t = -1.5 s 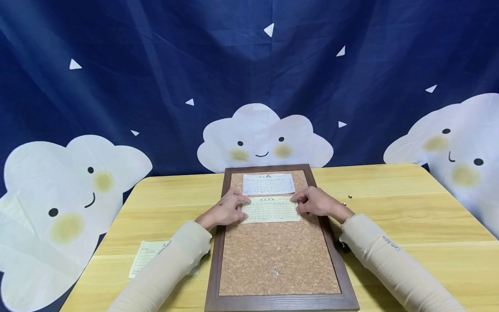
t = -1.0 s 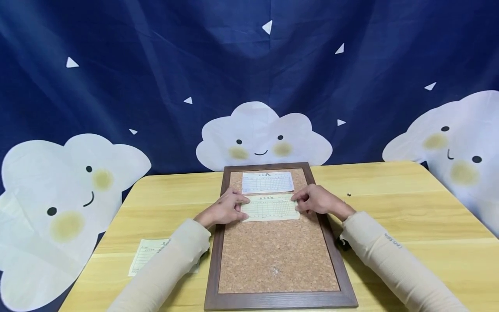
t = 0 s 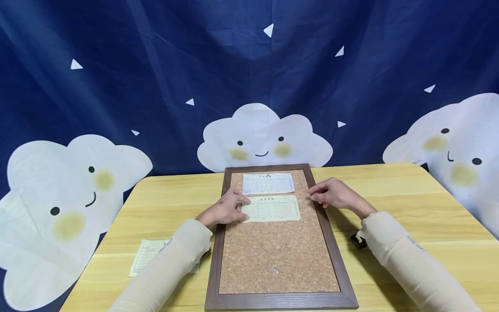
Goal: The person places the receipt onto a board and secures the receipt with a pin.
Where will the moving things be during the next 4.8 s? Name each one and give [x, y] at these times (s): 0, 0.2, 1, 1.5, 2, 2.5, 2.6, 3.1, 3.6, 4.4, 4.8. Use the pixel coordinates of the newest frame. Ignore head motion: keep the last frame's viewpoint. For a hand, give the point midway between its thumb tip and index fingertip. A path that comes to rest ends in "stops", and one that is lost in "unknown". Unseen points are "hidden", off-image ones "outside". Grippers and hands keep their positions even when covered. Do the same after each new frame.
right hand: [310, 196] [313, 196] [322, 196] [328, 196] [333, 197] [338, 199] [339, 199] [343, 202] stops

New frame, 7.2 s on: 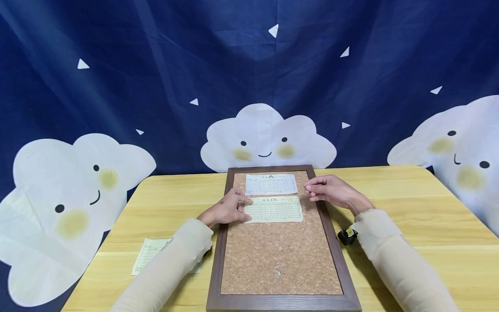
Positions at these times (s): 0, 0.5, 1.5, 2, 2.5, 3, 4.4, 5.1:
small metal push pin: [305, 190] [298, 190] [286, 187] [280, 187] [277, 186] [274, 185] [271, 197] [272, 198]
right hand: [306, 189] [298, 188] [286, 186] [279, 186] [275, 186] [273, 184] [271, 194] [272, 197]

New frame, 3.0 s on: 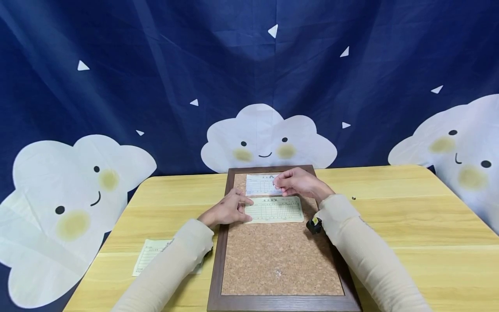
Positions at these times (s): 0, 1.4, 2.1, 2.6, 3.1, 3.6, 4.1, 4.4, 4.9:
small metal push pin: [274, 185] [272, 197] stops
right hand: [274, 185] [271, 194] [273, 197] stops

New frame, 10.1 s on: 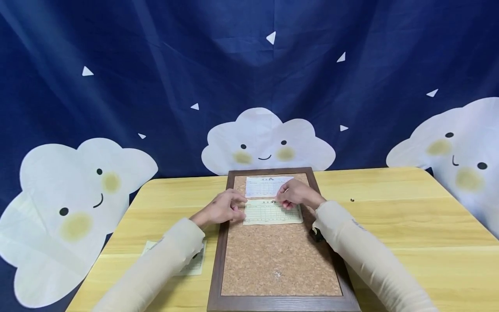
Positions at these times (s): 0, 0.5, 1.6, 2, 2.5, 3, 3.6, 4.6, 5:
pale yellow paper receipt: [193, 265] [193, 265] [193, 265] [193, 265] [193, 265] [193, 265] [193, 265] [193, 265] [179, 257]
left hand: [245, 211] [235, 211] [221, 222] [214, 223] [202, 230] [194, 235] [186, 238] [166, 242] [159, 243]
right hand: [276, 201] [278, 201] [273, 211] [269, 214] [266, 217] [262, 221] [252, 227] [242, 235] [241, 236]

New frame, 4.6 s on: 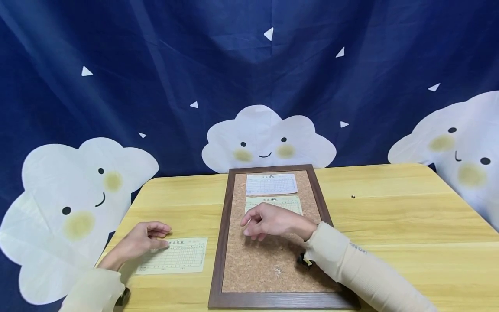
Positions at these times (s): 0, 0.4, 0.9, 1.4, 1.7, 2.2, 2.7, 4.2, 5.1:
pale yellow paper receipt: [172, 257] [173, 255] [174, 254] [176, 255] [177, 257] [176, 250] [179, 241] [184, 238] [191, 234]
left hand: [167, 240] [160, 241] [154, 247] [154, 247] [156, 246] [151, 240] [152, 235] [158, 233] [166, 231]
right hand: [242, 233] [241, 234] [240, 235] [240, 235] [240, 234] [239, 234] [233, 236] [222, 241] [229, 238]

